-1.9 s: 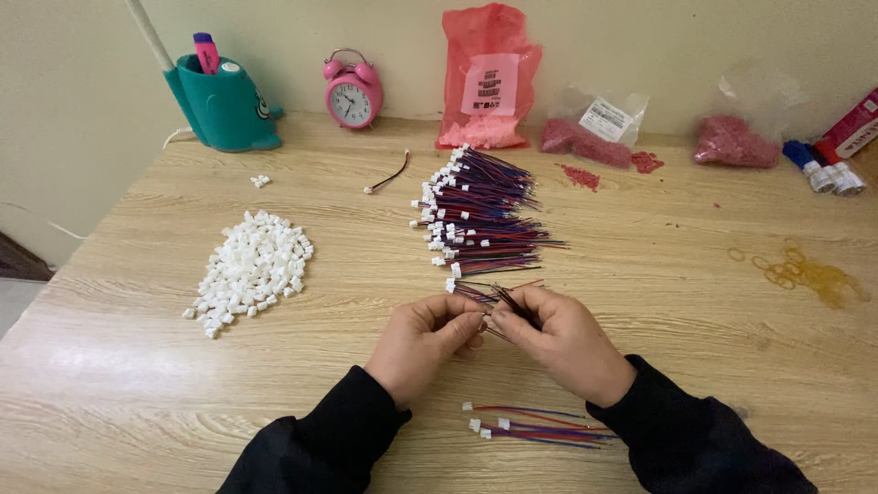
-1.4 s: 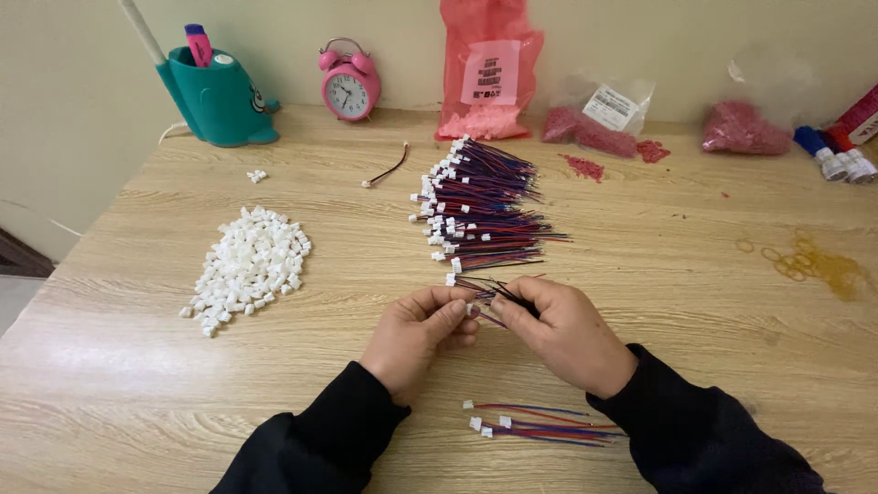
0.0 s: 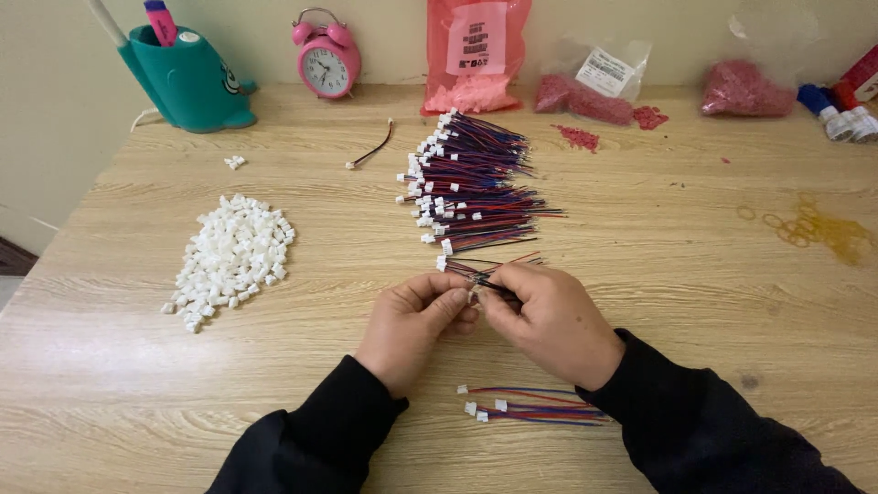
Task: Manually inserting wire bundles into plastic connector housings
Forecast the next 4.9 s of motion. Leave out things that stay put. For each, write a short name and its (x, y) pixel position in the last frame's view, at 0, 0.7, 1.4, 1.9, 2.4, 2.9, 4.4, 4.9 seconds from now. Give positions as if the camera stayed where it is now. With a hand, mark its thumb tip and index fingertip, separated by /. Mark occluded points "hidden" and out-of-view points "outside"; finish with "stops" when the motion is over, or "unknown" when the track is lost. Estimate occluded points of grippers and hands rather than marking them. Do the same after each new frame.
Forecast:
bunch of black wires: (499, 290) (552, 260) (516, 299) (520, 295) (521, 290) (510, 288) (539, 309) (515, 296)
white connector with red and blue wires: (519, 391) (519, 391) (515, 337) (490, 310) (483, 301) (482, 299) (485, 278) (485, 278)
white connector with red and blue wires: (527, 413) (527, 413) (527, 413) (527, 413) (527, 413) (527, 413) (553, 402) (485, 303)
left hand: (466, 292)/(471, 285) (464, 359)/(474, 331) (471, 322)/(480, 310) (483, 312)/(486, 299) (467, 303)/(468, 280) (470, 300)/(469, 280) (479, 374)/(482, 372) (474, 313)/(476, 294)
right hand: (484, 296)/(488, 300) (559, 260)/(540, 262) (512, 302)/(503, 314) (498, 306)/(496, 305) (497, 300)/(498, 302) (491, 300)/(500, 303) (525, 321)/(519, 320) (490, 301)/(490, 304)

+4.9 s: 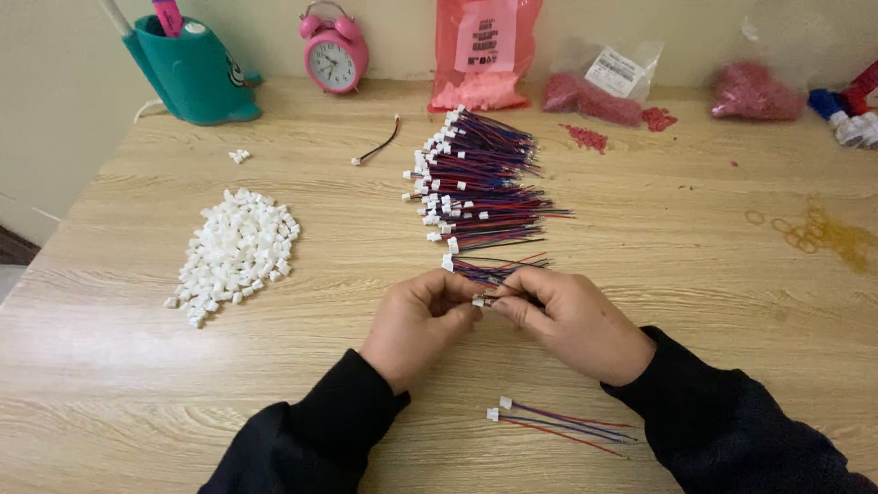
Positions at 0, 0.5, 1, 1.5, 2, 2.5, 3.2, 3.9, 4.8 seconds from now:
bunch of black wires: (521, 295) (529, 288) (529, 282) (532, 279) (530, 283) (530, 286) (575, 322) (524, 275) (506, 299)
white connector with red and blue wires: (565, 419) (565, 419) (565, 419) (565, 419) (565, 419) (565, 419) (567, 442) (502, 306) (476, 306)
left hand: (479, 312)/(481, 293) (477, 299)/(478, 288) (482, 300)/(483, 290) (469, 292)/(468, 280) (471, 293)/(471, 282) (474, 289)/(471, 277) (521, 412)/(519, 413) (461, 312)/(463, 297) (459, 305)/(461, 290)
right hand: (496, 300)/(496, 302) (501, 297)/(501, 299) (503, 294)/(499, 295) (506, 300)/(507, 297) (502, 302)/(508, 300) (503, 283)/(504, 282) (542, 324)/(544, 324) (494, 278)/(486, 278) (490, 305)/(494, 306)

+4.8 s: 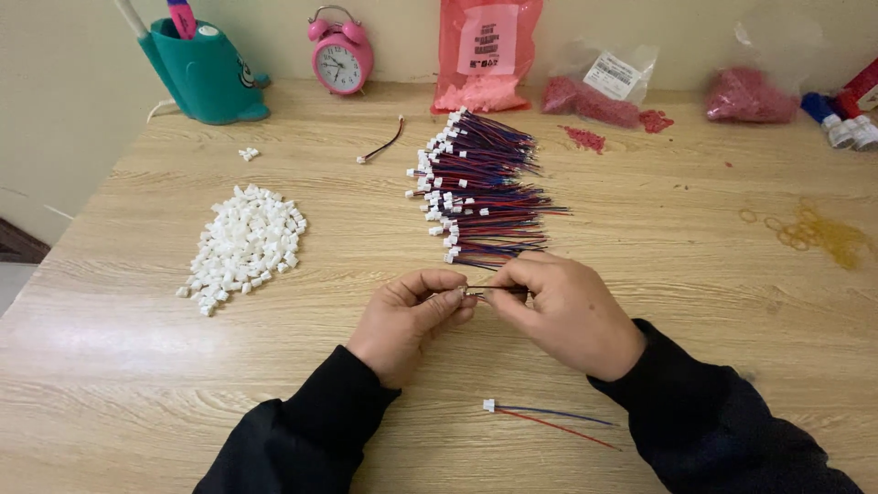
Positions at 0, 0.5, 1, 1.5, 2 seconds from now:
bunch of black wires: (505, 288) (505, 286) (496, 292) (535, 247) (550, 315)
white connector with red and blue wires: (476, 295) (476, 295) (473, 297) (494, 292) (494, 292)
white connector with red and blue wires: (551, 419) (551, 419) (551, 419) (551, 419) (549, 396)
left hand: (460, 296)/(461, 282) (458, 294)/(460, 279) (464, 296)/(462, 285) (452, 296)/(455, 262) (504, 400)/(491, 395)
right hand: (490, 294)/(493, 295) (492, 292)/(491, 294) (481, 296)/(485, 300) (524, 247)/(518, 244) (519, 318)/(519, 319)

